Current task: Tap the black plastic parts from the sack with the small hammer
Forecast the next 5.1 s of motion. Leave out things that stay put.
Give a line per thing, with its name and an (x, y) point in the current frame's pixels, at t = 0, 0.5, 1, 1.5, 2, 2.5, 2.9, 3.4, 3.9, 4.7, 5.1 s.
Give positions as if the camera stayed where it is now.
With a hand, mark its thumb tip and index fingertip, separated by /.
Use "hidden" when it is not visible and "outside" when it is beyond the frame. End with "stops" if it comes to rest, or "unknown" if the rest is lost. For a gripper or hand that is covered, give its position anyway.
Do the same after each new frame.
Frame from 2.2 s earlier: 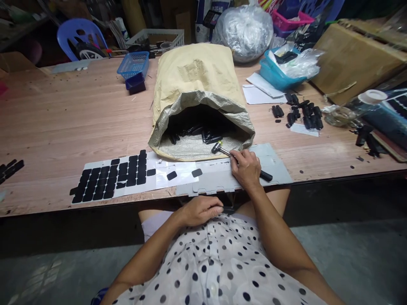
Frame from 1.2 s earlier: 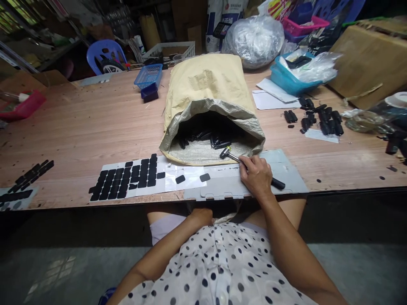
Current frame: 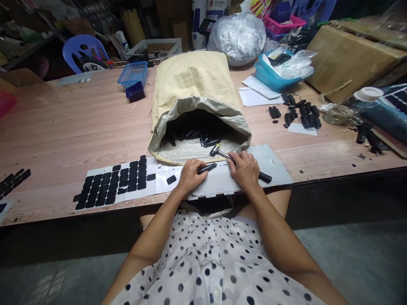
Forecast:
small hammer with black handle: (231, 159) (233, 167) (230, 177) (230, 169) (233, 161) (233, 162) (232, 161) (232, 162) (231, 162) (236, 163) (233, 176)
left hand: (204, 172)/(207, 168) (207, 172)/(209, 168) (208, 173)/(211, 168) (208, 171)/(209, 168) (201, 162)/(203, 172) (223, 215)/(219, 213) (210, 210)/(209, 210) (201, 171)/(200, 178) (175, 141)/(175, 139) (206, 174)/(207, 170) (210, 173)/(209, 170)
right hand: (229, 159)/(227, 155) (233, 165)/(226, 161) (231, 178)/(222, 169) (230, 169)/(224, 163) (232, 162)/(228, 158) (232, 161)/(229, 158) (232, 162)/(228, 157) (231, 162)/(228, 158) (231, 162)/(227, 157) (235, 164)/(231, 162) (232, 176)/(224, 169)

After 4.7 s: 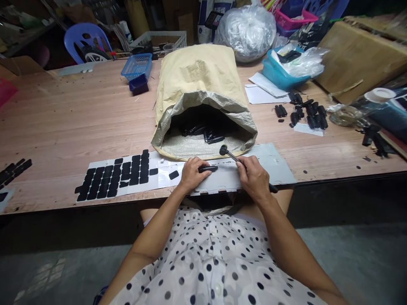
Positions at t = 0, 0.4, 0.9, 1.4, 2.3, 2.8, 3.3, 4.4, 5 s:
small hammer with black handle: (238, 161) (235, 174) (233, 176) (235, 162) (236, 158) (234, 159) (233, 159) (238, 164) (231, 173)
black plastic part: (208, 169) (208, 169) (210, 168) (209, 169) (213, 205) hidden hidden hidden hidden
left hand: (208, 172)/(209, 168) (211, 170)/(211, 168) (211, 171)/(212, 167) (210, 172)/(211, 168) (212, 210)/(215, 208) (210, 216)/(213, 210) (193, 130)/(192, 128) (209, 169)/(210, 166) (209, 169)/(210, 166)
right hand: (237, 163)/(233, 161) (234, 174)/(226, 167) (233, 177)/(224, 169) (235, 163)/(229, 157) (234, 159)/(230, 154) (234, 159)/(230, 154) (234, 159)/(229, 155) (237, 164)/(231, 160) (231, 175)/(222, 167)

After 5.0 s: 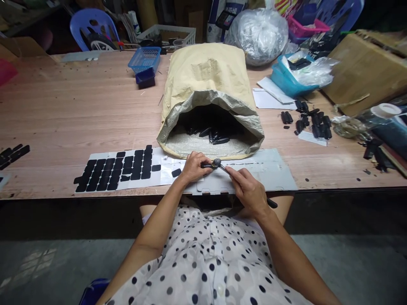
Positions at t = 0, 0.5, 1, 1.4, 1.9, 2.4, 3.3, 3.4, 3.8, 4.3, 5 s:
small hammer with black handle: (233, 175) (230, 172) (237, 159) (237, 161) (237, 159) (237, 159) (237, 159) (237, 159) (237, 159) (236, 160) (242, 160)
black plastic part: (209, 165) (208, 165) (205, 160) (207, 162) (217, 208) hidden hidden hidden hidden hidden hidden
left hand: (211, 169)/(212, 166) (211, 169)/(211, 155) (204, 158)/(208, 162) (206, 160)/(209, 162) (215, 206)/(217, 206) unknown
right hand: (234, 176)/(224, 167) (229, 172)/(221, 164) (236, 159)/(232, 155) (235, 160)/(232, 156) (237, 160)/(232, 154) (235, 160)/(232, 154) (236, 160)/(231, 154) (235, 160)/(231, 154) (236, 160)/(232, 155) (235, 160)/(231, 157) (239, 161)/(236, 160)

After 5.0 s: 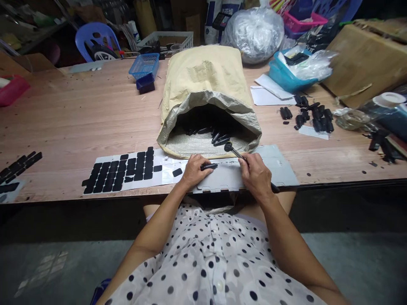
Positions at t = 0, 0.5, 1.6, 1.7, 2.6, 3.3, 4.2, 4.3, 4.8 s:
small hammer with black handle: (242, 158) (236, 173) (246, 157) (245, 157) (244, 157) (245, 158) (243, 164) (241, 169) (240, 170)
black plastic part: (209, 166) (211, 166) (211, 168) (210, 167) (208, 200) hidden hidden hidden hidden
black plastic part: hidden hidden hidden hidden hidden (220, 139) (212, 165) stops
left hand: (210, 169)/(211, 165) (213, 169)/(214, 166) (213, 170)/(213, 168) (212, 170)/(213, 168) (209, 206)/(211, 199) (220, 144)/(219, 142) (212, 167)/(213, 164) stops
right hand: (239, 159)/(236, 158) (234, 174)/(226, 164) (244, 157)/(241, 152) (244, 158)/(240, 152) (242, 159)/(238, 152) (243, 158)/(240, 153) (242, 164)/(236, 158) (239, 169)/(233, 162) (236, 172)/(230, 166)

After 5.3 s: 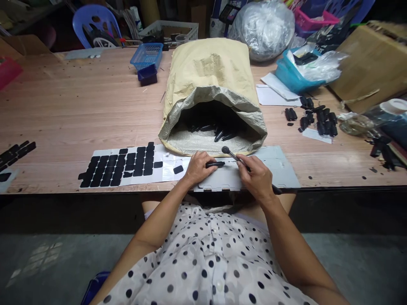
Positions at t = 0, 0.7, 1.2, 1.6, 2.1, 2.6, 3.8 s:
small hammer with black handle: (241, 162) (243, 157) (242, 157) (241, 157) (240, 158) (242, 157) (236, 172)
black plastic part: (215, 164) (230, 202) hidden hidden hidden hidden hidden
black plastic part: hidden hidden hidden hidden (215, 137) (210, 164) (213, 162)
left hand: (215, 167)/(216, 164) (225, 204)/(228, 201) (207, 201)/(210, 195) (223, 202)/(225, 201) (213, 140)/(213, 139) (205, 167)/(208, 164) (211, 164)/(214, 161)
right hand: (240, 162)/(233, 157) (240, 157)/(236, 153) (239, 157)/(236, 153) (239, 157)/(235, 153) (238, 156)/(235, 153) (239, 156)/(236, 153) (235, 172)/(226, 165)

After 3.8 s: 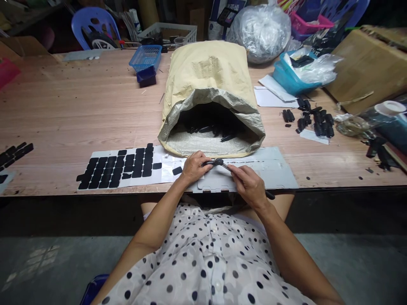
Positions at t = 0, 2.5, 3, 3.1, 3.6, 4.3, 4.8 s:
small hammer with black handle: (235, 173) (255, 167) (255, 167) (255, 167) (248, 162) (249, 165) (237, 173)
black plastic part: hidden hidden hidden hidden (204, 129) (213, 165) (214, 163)
left hand: (210, 165)/(213, 161) (205, 204)/(205, 200) (220, 218)/(222, 210) (219, 200)/(221, 195) (201, 131)/(202, 129) (209, 167)/(211, 164) (211, 167)/(213, 162)

